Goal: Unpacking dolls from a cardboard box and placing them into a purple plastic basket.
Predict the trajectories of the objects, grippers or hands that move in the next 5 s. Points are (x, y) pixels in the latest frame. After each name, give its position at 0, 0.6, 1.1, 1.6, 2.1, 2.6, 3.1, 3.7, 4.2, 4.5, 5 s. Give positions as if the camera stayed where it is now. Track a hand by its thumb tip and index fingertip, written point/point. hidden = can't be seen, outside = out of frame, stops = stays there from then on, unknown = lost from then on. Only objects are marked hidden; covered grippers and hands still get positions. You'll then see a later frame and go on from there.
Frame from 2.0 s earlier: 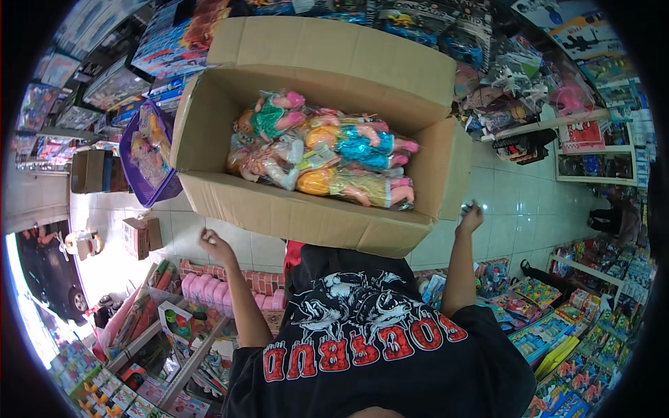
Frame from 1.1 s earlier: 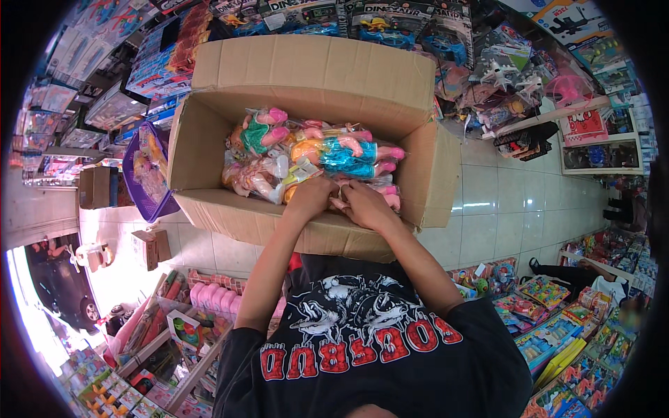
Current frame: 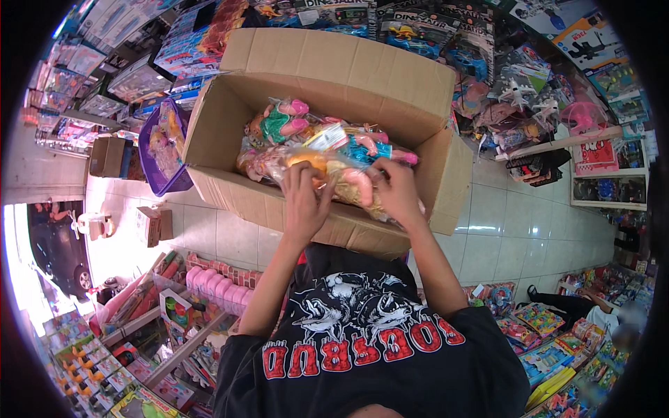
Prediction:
bagged doll in gold dress: (345, 182) (281, 190) (209, 228) (189, 247) (164, 213) (156, 160) (161, 158) (163, 162) (160, 156) stops
left hand: (334, 184)/(323, 176) (266, 253)/(272, 222) (208, 267)/(197, 255) (186, 279)/(181, 267) (160, 239)/(161, 230) (155, 186)/(143, 178) (167, 187)/(162, 179) (168, 186)/(163, 179) (177, 229)/(172, 220) (214, 260)/(216, 257) (244, 282)/(248, 286)
right hand: (373, 170)/(377, 172) (303, 174)/(298, 181) (217, 236)/(215, 217) (178, 253)/(192, 244) (159, 207)/(163, 211) (171, 168)/(174, 150) (176, 178)/(173, 154) (187, 174)/(181, 153) (173, 188)/(170, 185) (221, 210)/(221, 209) (335, 259)/(343, 261)

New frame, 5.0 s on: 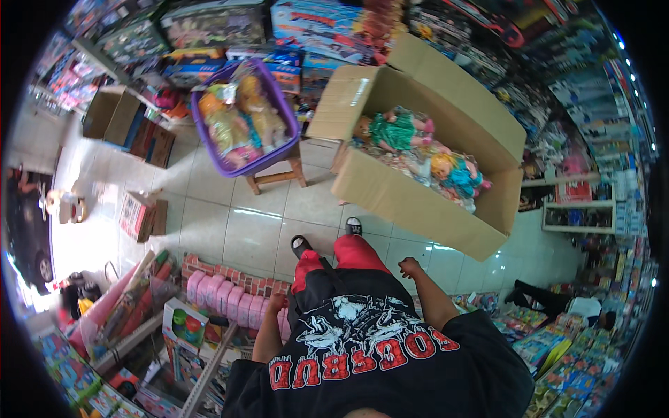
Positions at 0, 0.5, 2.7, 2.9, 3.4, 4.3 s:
bagged doll in turquoise dress: (460, 175) (460, 175) (468, 180) (483, 178) (435, 180) (409, 186)
left hand: (284, 293)/(288, 297) (270, 199)/(269, 199) (448, 173)/(437, 173) (461, 192)/(457, 184) (412, 203)/(404, 176) (393, 222)/(393, 198)
right hand: (396, 264)/(398, 266) (444, 244)/(441, 245) (475, 178)/(478, 179) (488, 180)/(492, 183) (468, 199)/(468, 208) (400, 212)/(406, 187)

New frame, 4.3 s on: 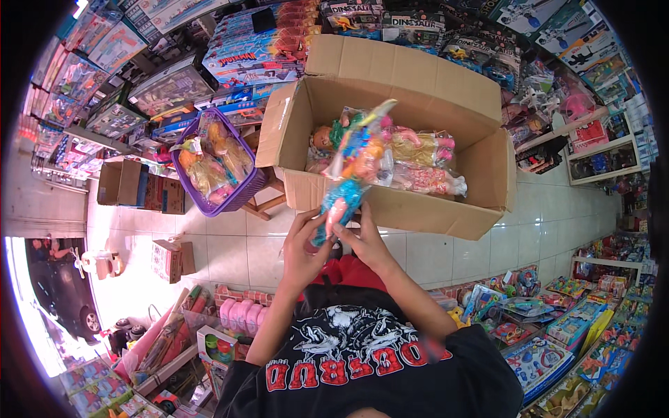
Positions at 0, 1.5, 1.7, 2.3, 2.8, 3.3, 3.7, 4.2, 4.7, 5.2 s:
bagged doll in turquoise dress: (345, 196) (218, 165) (212, 164) (224, 152) (223, 153) (225, 151) (220, 146) stops
left hand: (333, 236)/(326, 213) (197, 195)/(191, 174) (194, 199)/(193, 178) (216, 173)/(205, 159) (230, 177)/(215, 158) (233, 183)/(223, 162) (205, 200)/(200, 200) (230, 264)/(231, 269) (257, 238)/(258, 241) (269, 266)/(268, 272)
right hand: (335, 225)/(350, 196) (197, 182)/(217, 164) (201, 174)/(217, 160) (233, 160)/(238, 149) (233, 186)/(234, 165) (246, 181)/(246, 160) (292, 227)/(298, 216) (327, 275)/(334, 281) (352, 256)/(356, 256) (379, 312)/(380, 309)

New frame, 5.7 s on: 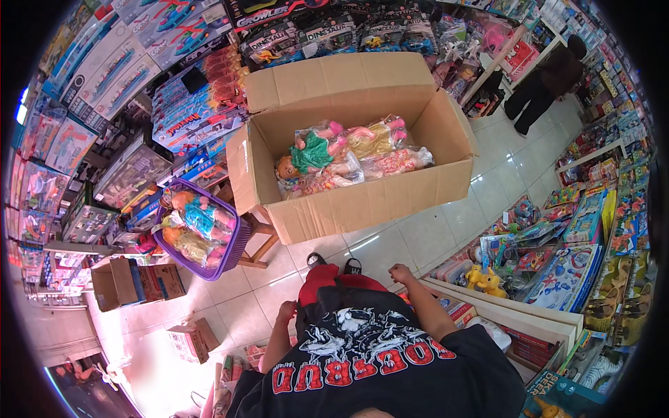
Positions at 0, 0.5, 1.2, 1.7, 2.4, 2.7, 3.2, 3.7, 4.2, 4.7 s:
bagged doll in pink floral dress: (324, 181) (324, 181) (324, 181) (328, 183) (321, 174) (310, 173) (301, 174) (314, 179) (309, 177) (301, 171)
left hand: (298, 301)/(298, 305) (286, 285)/(288, 290) (215, 233)/(220, 232) (335, 172)/(332, 170) (336, 180)/(327, 169) (322, 178)/(312, 163) (303, 203)/(297, 191) (304, 234)/(306, 224) (317, 244)/(315, 232) (313, 251)/(298, 234)
right hand: (388, 271)/(390, 272) (403, 262)/(404, 264) (409, 127)/(408, 122) (360, 183)/(365, 182) (343, 184)/(332, 161) (329, 179)/(318, 156) (312, 207)/(309, 192) (330, 207)/(315, 214) (336, 212)/(329, 207) (331, 227)/(331, 210)

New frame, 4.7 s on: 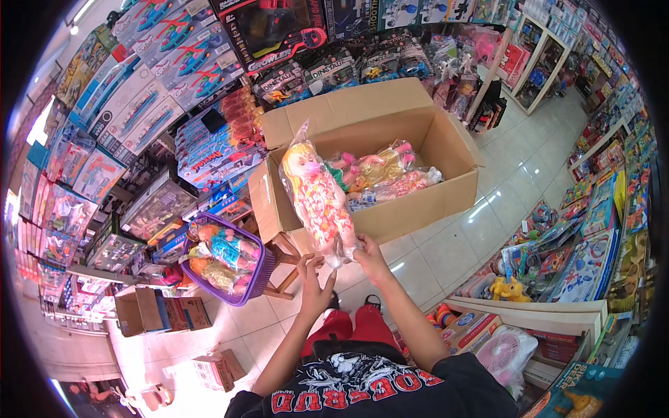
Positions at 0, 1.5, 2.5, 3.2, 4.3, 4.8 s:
bagged doll in pink floral dress: (320, 204) (211, 274) stops
left hand: (335, 275)/(321, 260) (199, 275)/(195, 269) (217, 282)/(206, 268) (247, 348)/(251, 349) (281, 333)/(281, 335) (298, 318)/(298, 321)
right hand: (351, 253)/(350, 237) (247, 283)/(257, 267) (251, 298)/(256, 279) (344, 341)/(350, 339) (383, 333)/(385, 333) (404, 327)/(404, 330)

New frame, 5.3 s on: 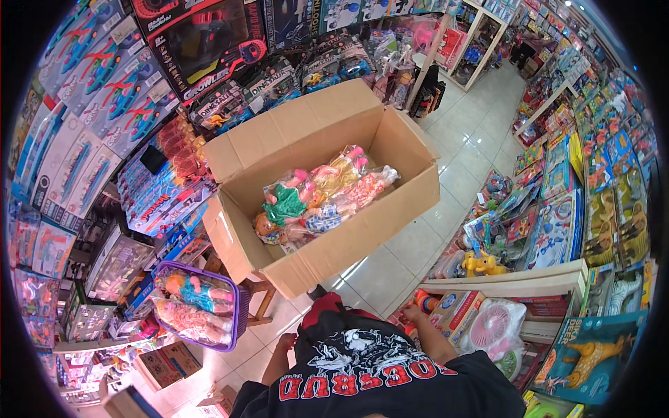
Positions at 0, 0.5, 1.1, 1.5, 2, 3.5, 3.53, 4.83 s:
bagged doll in blue-and-white dress: (323, 218) (323, 218) (323, 218) (342, 221) (340, 218) (328, 223) (330, 223) (349, 282)
left hand: (299, 331)/(300, 335) (287, 304)/(287, 302) (237, 263)/(238, 281) (340, 210)/(331, 211) (343, 215)/(328, 208) (318, 277)/(320, 257) (316, 279)/(320, 260) (329, 321)/(323, 302)
right hand: (401, 309)/(401, 309) (457, 190)/(454, 189) (358, 156)/(356, 155) (355, 211)/(353, 209) (348, 204)/(342, 203) (340, 231)/(329, 237) (340, 238)/(331, 238) (366, 305)/(375, 278)

